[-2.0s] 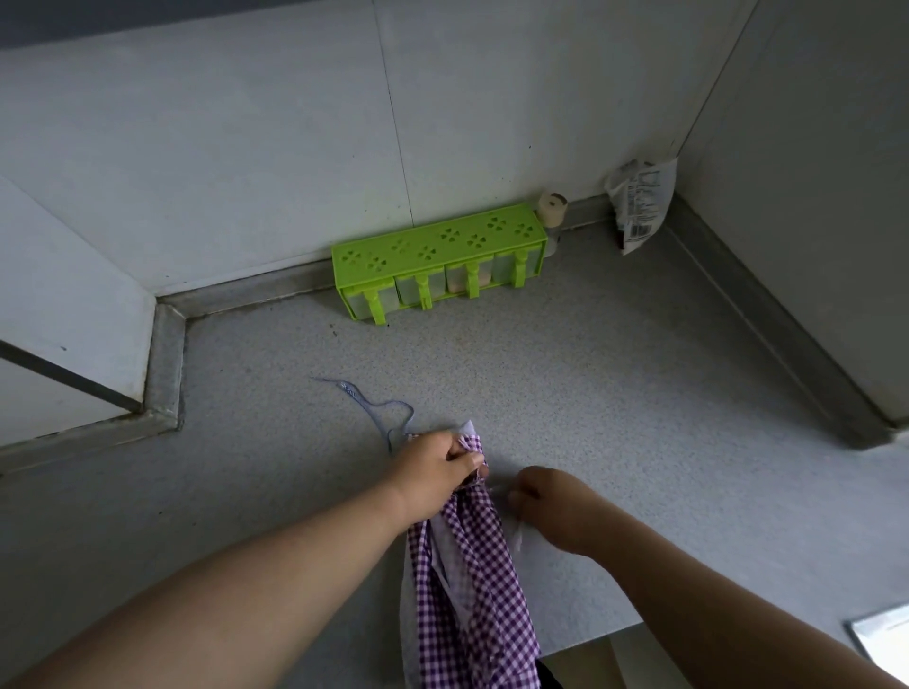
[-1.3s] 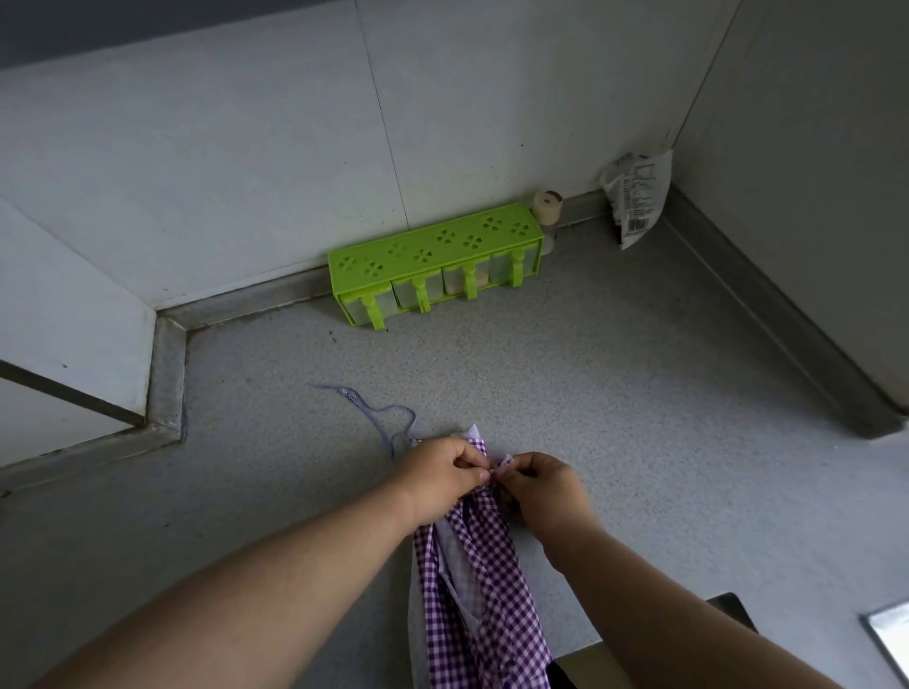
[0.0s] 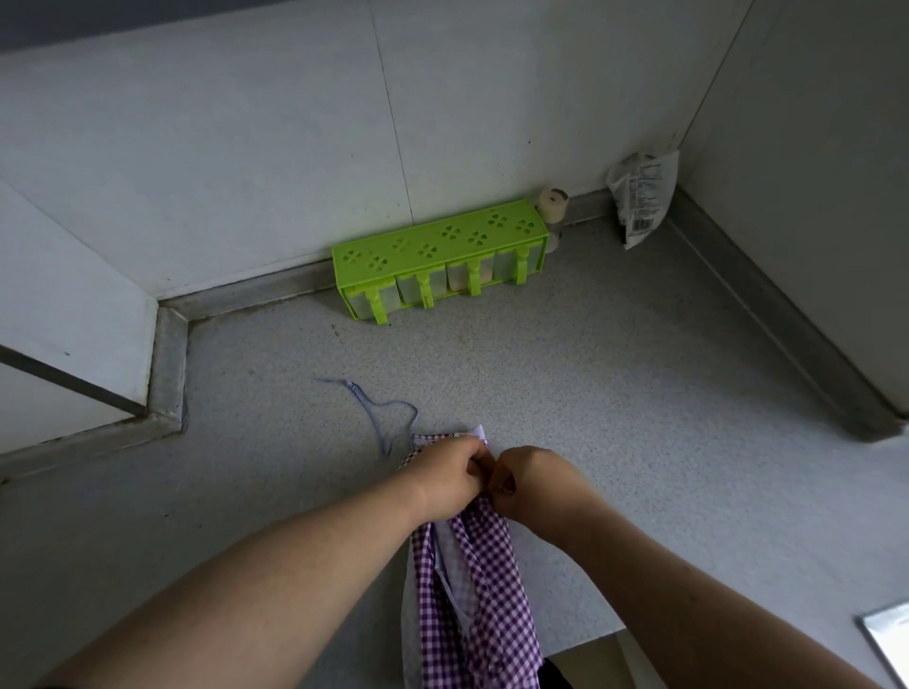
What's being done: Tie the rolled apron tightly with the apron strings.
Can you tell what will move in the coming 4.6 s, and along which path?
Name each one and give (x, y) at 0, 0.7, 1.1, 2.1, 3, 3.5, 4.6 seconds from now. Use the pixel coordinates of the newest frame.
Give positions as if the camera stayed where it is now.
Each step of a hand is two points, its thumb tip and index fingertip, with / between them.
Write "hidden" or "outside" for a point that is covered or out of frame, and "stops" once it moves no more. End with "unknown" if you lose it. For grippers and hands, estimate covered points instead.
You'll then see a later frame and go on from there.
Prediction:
purple checkered apron: (469, 571) (481, 569) (478, 567) (472, 566) (464, 573) (467, 585) (395, 648)
left hand: (477, 473)/(495, 473) (487, 468)/(497, 468) (478, 453)/(479, 461) (481, 471)/(487, 464) (380, 474)/(387, 501) (393, 450)/(403, 456) (281, 459)/(293, 499)
right hand: (498, 487)/(496, 483) (507, 480)/(515, 484) (494, 489)/(500, 485) (485, 483)/(495, 494) (416, 467)/(422, 443) (394, 485)/(393, 463) (368, 451)/(362, 470)

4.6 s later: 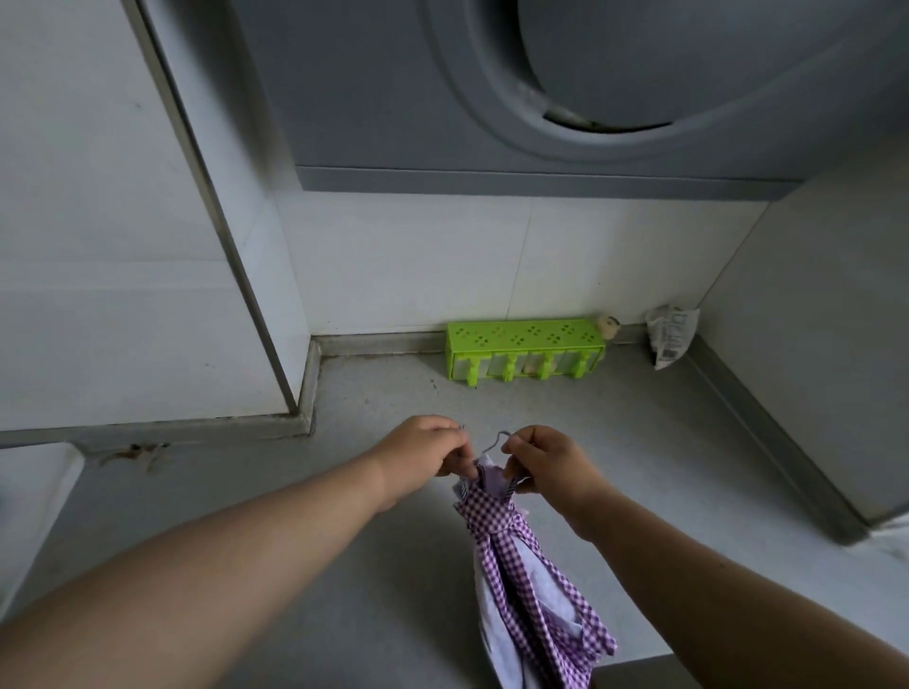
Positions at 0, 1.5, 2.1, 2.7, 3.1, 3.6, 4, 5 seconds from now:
purple checkered apron: (525, 575) (561, 518) (552, 512) (556, 517) stops
left hand: (461, 436)/(472, 460) (537, 373)/(553, 371) (522, 417)/(510, 424) (514, 428)/(519, 450) (508, 429)/(514, 450) (482, 432)/(482, 435) (466, 427)/(477, 437) (492, 432)/(504, 434)
right hand: (514, 443)/(506, 457) (532, 415)/(531, 426) (523, 403)/(532, 404) (538, 434)/(529, 445) (526, 424)/(520, 429) (533, 409)/(536, 416) (534, 409)/(525, 423) (511, 416)/(501, 412)

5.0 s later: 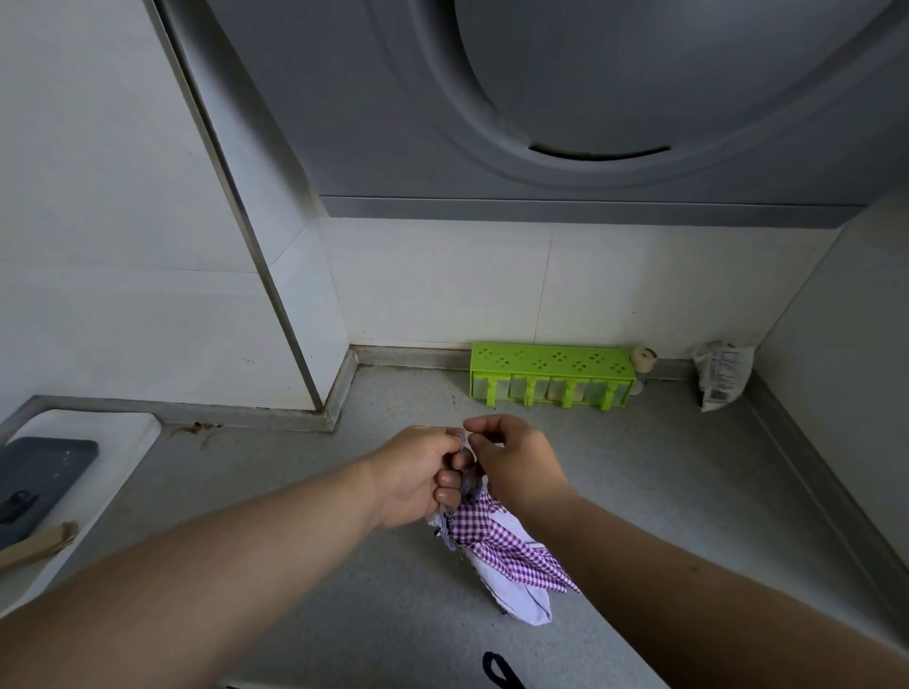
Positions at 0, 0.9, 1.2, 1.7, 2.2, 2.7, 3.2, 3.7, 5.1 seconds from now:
purple checkered apron: (504, 547) (504, 547) (503, 548) (504, 546) (510, 545) (516, 549) (519, 559) (509, 565) (514, 559)
left hand: (459, 447)/(466, 449) (452, 452)/(453, 456) (457, 449)/(467, 455) (455, 448)/(452, 460) (455, 450)/(451, 467) (453, 444)/(456, 457) (407, 430)/(409, 443) (416, 435)/(422, 449) (435, 443)/(451, 464)
right hand: (477, 434)/(467, 428) (454, 447)/(454, 456) (465, 433)/(466, 447) (470, 445)/(459, 431) (477, 445)/(469, 444) (461, 440)/(471, 447) (477, 481)/(481, 482) (456, 491)/(458, 484) (463, 477)/(455, 466)

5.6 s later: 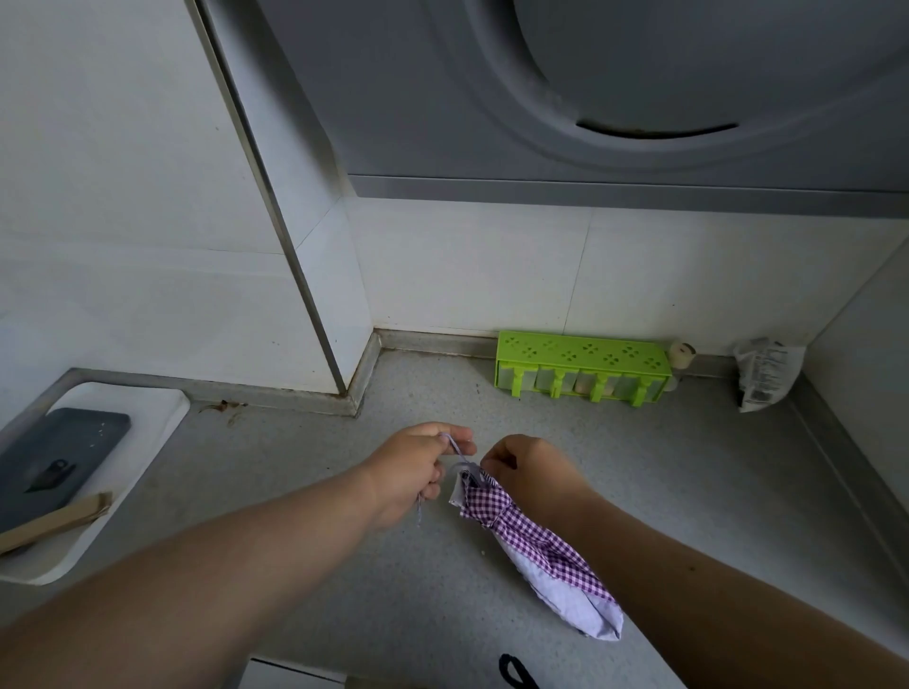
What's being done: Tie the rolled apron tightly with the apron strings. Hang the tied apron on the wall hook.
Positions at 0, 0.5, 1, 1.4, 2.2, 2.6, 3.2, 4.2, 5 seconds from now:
purple checkered apron: (540, 554) (522, 548) (517, 530) (458, 492) (280, 356) (23, 277) outside outside outside
left hand: (444, 439)/(470, 440) (421, 441)/(442, 448) (446, 457)/(439, 471) (420, 403)/(411, 420) (204, 175)/(240, 196) outside outside outside outside
right hand: (493, 461)/(486, 465) (470, 450)/(454, 453) (445, 430)/(431, 431) (432, 364)/(442, 397) (177, 169)/(176, 211) outside outside outside outside

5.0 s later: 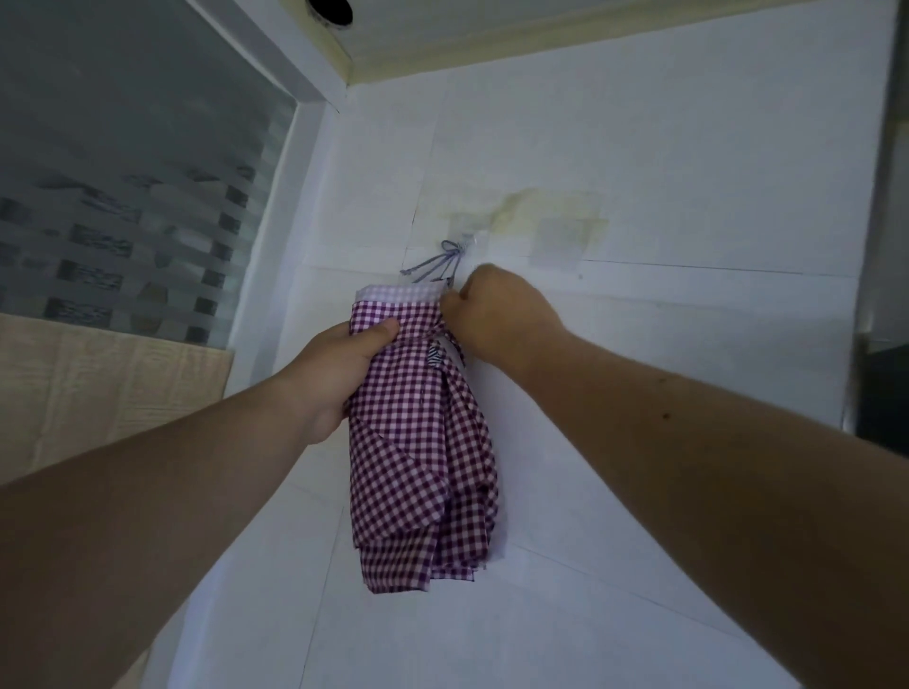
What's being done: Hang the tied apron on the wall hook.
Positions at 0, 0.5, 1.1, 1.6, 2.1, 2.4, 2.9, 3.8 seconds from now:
purple checkered apron: (420, 433) (423, 443) (405, 412) (407, 437) (402, 431) (399, 435) (428, 446) (410, 444)
left hand: (399, 316)/(405, 325) (417, 337)/(424, 359) (389, 399)/(395, 401) (390, 426)/(391, 430) (374, 507)/(372, 515) (369, 515)/(366, 529) (399, 530)/(379, 526) (365, 540)/(388, 505)
right hand: (451, 289)/(469, 306) (433, 332)/(415, 349) (414, 389)/(414, 404) (414, 423)/(409, 432) (392, 512)/(406, 542) (386, 525)/(403, 548) (469, 578)/(487, 571) (447, 262)/(450, 278)

